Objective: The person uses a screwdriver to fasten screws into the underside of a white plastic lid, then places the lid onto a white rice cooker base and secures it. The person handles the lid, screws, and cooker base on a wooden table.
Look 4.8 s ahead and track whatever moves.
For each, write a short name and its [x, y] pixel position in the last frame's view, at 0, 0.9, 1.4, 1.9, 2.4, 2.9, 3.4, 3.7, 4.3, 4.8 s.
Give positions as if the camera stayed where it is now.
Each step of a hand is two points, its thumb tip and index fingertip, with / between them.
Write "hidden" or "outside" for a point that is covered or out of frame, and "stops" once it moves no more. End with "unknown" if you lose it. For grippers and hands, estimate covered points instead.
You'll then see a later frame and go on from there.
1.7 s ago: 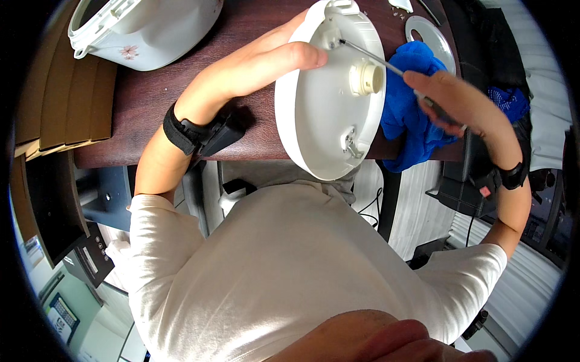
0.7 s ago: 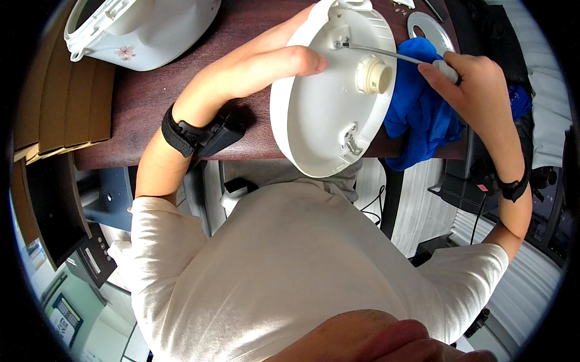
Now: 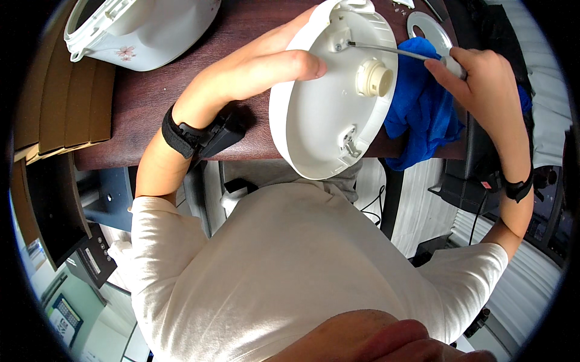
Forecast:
grey-handled screwdriver: [450, 65] [434, 91] [452, 82] [452, 63] [455, 65] [458, 50] [446, 50] [445, 53] [452, 65] [476, 78]
left hand: [302, 72]/[333, 14] [307, 54]/[329, 11] [315, 73]/[343, 14] [308, 76]/[336, 16] [312, 80]/[341, 16] [313, 87]/[345, 22] [310, 69]/[334, 18] [310, 63]/[333, 16] [327, 81]/[355, 27] [312, 39]/[340, 15]
right hand: [428, 66]/[457, 74] [416, 62]/[458, 109] [434, 82]/[462, 93] [433, 66]/[461, 69] [436, 69]/[459, 66] [439, 52]/[471, 51] [425, 53]/[460, 63] [421, 51]/[454, 64] [426, 67]/[470, 91] [485, 56]/[468, 95]

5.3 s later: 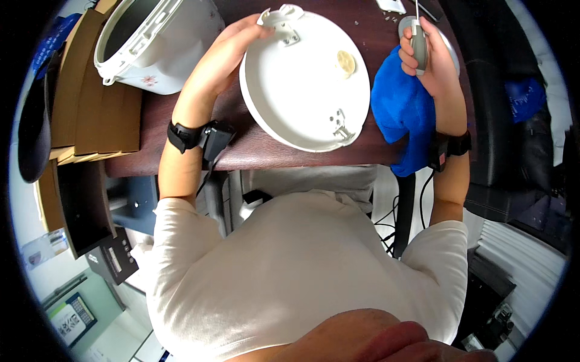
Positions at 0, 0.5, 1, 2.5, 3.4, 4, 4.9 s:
white plastic lid: [304, 80] [289, 56] [350, 68] [279, 74] [136, 11] [124, 18] [268, 34]
grey-handled screwdriver: [418, 32] [405, 35] [408, 36] [391, 40] [391, 40] [385, 42] [410, 35]
left hand: [266, 28]/[281, 24] [237, 10]/outside [312, 102]/[349, 56] [297, 76]/[285, 77] outside unknown
right hand: [422, 20]/[407, 34] [406, 25]/[394, 37] [409, 25]/[398, 36] [386, 38]/[382, 46] [384, 38]/[381, 47] [377, 43]/[379, 54] [405, 31]/[398, 38]

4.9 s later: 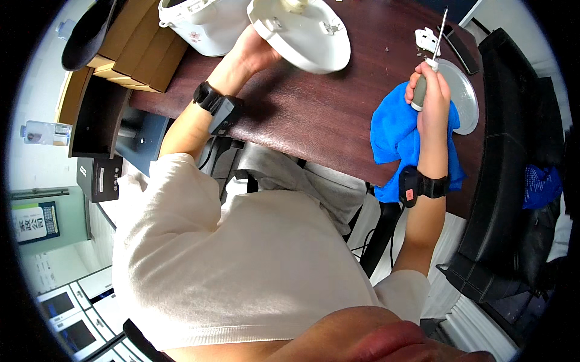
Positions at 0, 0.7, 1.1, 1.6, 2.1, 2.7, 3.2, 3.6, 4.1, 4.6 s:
white plastic lid: [301, 32] [321, 21] [325, 15] [319, 13] stops
grey-handled screwdriver: [430, 68] [466, 77] [494, 105] [488, 132] [480, 136] stops
small metal screw: hidden hidden [386, 49] [386, 49] [384, 49] [399, 49] [411, 50] [413, 54] stops
left hand: [273, 10]/[292, 13] [283, 24]/[292, 32] [278, 18]/[294, 31] [363, 75]/[364, 64] [381, 53]/[380, 44] [386, 43]/[386, 40] [411, 48]/[414, 47] [406, 36]/[401, 35] [395, 14]/[394, 14] [398, 26]/[398, 23]
right hand: [424, 62]/[417, 69] [464, 71]/[453, 74] [487, 88]/[483, 94] [477, 120]/[478, 140] [467, 126]/[469, 138] [472, 125]/[473, 138] stops

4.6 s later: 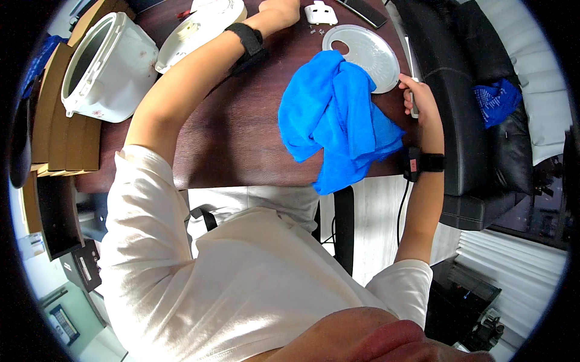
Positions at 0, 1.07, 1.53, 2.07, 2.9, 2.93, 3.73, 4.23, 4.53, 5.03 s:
grey-handled screwdriver: [414, 83] [469, 81] [260, 132] outside outside outside [126, 34] [127, 26] [112, 4] outside
round metal inner lid plate: [364, 57] [414, 13] [181, 141] [88, 45] [111, 16] [116, 8] [94, 81] [93, 73] [83, 55] outside
white rice cooker base: [110, 68] [110, 68] [110, 68] [110, 68] [111, 70] [110, 71] [90, 121] [92, 120] [88, 109] [83, 95]
left hand: [288, 11]/[288, 7] [172, 121]/[182, 116] [142, 144]/[154, 127] [44, 96]/[50, 77] [76, 75]/[77, 61] [75, 75]/[77, 62] [76, 133]/[60, 120] [68, 118]/[64, 104] [68, 119]/[66, 96] [73, 125]/[65, 103]
right hand: [399, 74]/[401, 86] [461, 59]/[460, 64] [238, 136]/[236, 128] [106, 4]/[118, 9] outside outside [112, 45]/[126, 50] [115, 30]/[123, 34] [104, 2]/[106, 6] outside

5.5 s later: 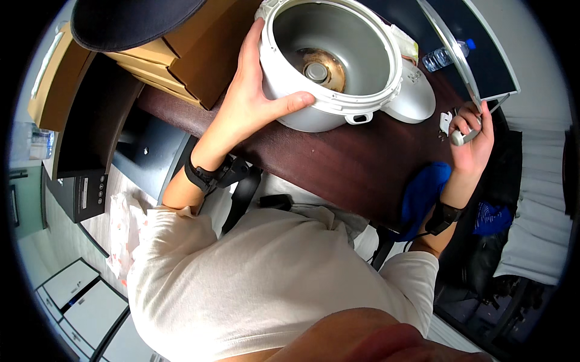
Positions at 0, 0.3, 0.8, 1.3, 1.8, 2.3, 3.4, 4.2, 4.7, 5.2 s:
grey-handled screwdriver: [475, 127] [468, 123] [454, 113] [440, 112] [428, 100] [422, 100] [474, 159] [458, 144] [452, 124] [460, 120]
round metal inner lid plate: [451, 50] [442, 57] [422, 51] [396, 49] [345, 68] [340, 65] [477, 93] [450, 98] [436, 80] [435, 72]
white rice cooker base: [330, 62] [330, 68] [330, 66] [328, 73] [307, 108] [307, 108] [328, 71] [332, 70] [340, 68] [330, 70]
left hand: [312, 101]/[263, 22] [308, 92]/[265, 17] [296, 82]/[268, 9] [316, 114]/[255, 38] [300, 141]/[260, 73] [272, 122]/[258, 78] [278, 71]/[282, 39] [281, 15]/[303, 5] outside/[318, 5] outside
right hand: [487, 104]/[480, 102] [478, 102]/[473, 104] [461, 92]/[456, 94] [446, 89]/[441, 92] [420, 87]/[411, 88] [411, 87]/[405, 96] [487, 144]/[480, 138] [470, 126]/[462, 124] [462, 105]/[455, 109] [464, 98]/[458, 102]

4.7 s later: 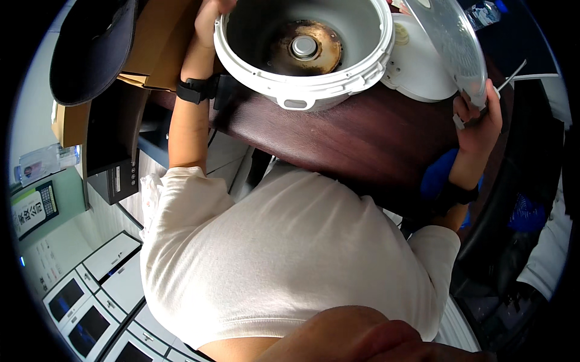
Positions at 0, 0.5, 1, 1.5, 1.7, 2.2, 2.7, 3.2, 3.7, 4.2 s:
grey-handled screwdriver: [477, 106] [485, 103] [418, 10] [408, 7] [406, 7] [406, 10] [408, 13] [482, 128] [487, 130] [489, 135]
round metal inner lid plate: [452, 47] [447, 36] [317, 16] [309, 22] [308, 23] [309, 23] [307, 23] [303, 20] stops
white rice cooker base: [304, 45] [305, 46] [310, 72] stops
left hand: outside outside [229, 18]/outside [240, 38]/outside [238, 40]/outside [242, 39]/[250, 5] [239, 34]/[239, 2] [227, 59]/[224, 20] [250, 96]/[243, 41] [269, 83]/[271, 54]
right hand: [490, 82]/[481, 87] [491, 73]/[482, 77] [393, 9]/[404, 26] [379, 3]/[387, 20] [378, 2]/[389, 22] [382, 1]/[403, 25] [393, 1]/[406, 28] [481, 110]/[477, 128] [492, 123]/[487, 125] [491, 127]/[488, 131]

